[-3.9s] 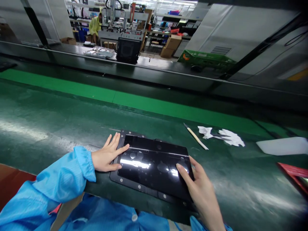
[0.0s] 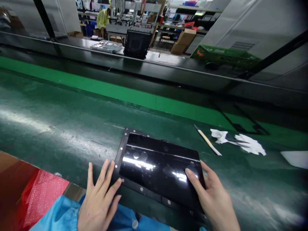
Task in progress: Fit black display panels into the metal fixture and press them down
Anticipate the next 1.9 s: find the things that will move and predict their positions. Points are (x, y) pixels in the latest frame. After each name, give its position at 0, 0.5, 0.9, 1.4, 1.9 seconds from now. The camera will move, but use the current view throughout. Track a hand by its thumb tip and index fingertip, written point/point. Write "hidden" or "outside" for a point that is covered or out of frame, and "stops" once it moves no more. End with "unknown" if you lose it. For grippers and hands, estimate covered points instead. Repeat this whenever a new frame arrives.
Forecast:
glossy black display panel: (160, 171) (161, 171) (163, 171) (168, 175) (170, 177)
left hand: (114, 190)/(122, 179) (109, 175)/(115, 161) (111, 163)/(120, 155) (129, 154)/(131, 154) (129, 156)/(132, 153)
right hand: (187, 169)/(197, 159) (189, 165)/(196, 157) (193, 166)/(198, 157) (204, 173)/(210, 161) (209, 177)/(215, 164)

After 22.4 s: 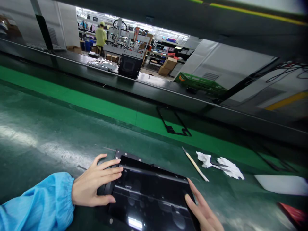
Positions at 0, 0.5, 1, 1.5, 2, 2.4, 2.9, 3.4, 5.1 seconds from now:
glossy black display panel: (152, 199) (152, 198) (150, 204) (152, 202) (153, 203) (153, 206) (151, 204) (152, 202) (141, 199)

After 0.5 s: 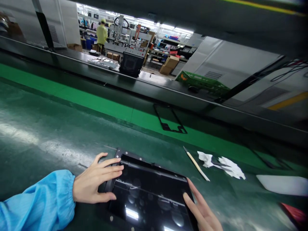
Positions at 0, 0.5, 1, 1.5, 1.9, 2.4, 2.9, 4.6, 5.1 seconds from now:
glossy black display panel: (152, 197) (151, 203) (152, 201) (153, 202) (153, 205) (152, 202) (152, 201) (141, 197) (141, 197)
left hand: (113, 196)/(124, 172) (109, 180)/(121, 170) unknown

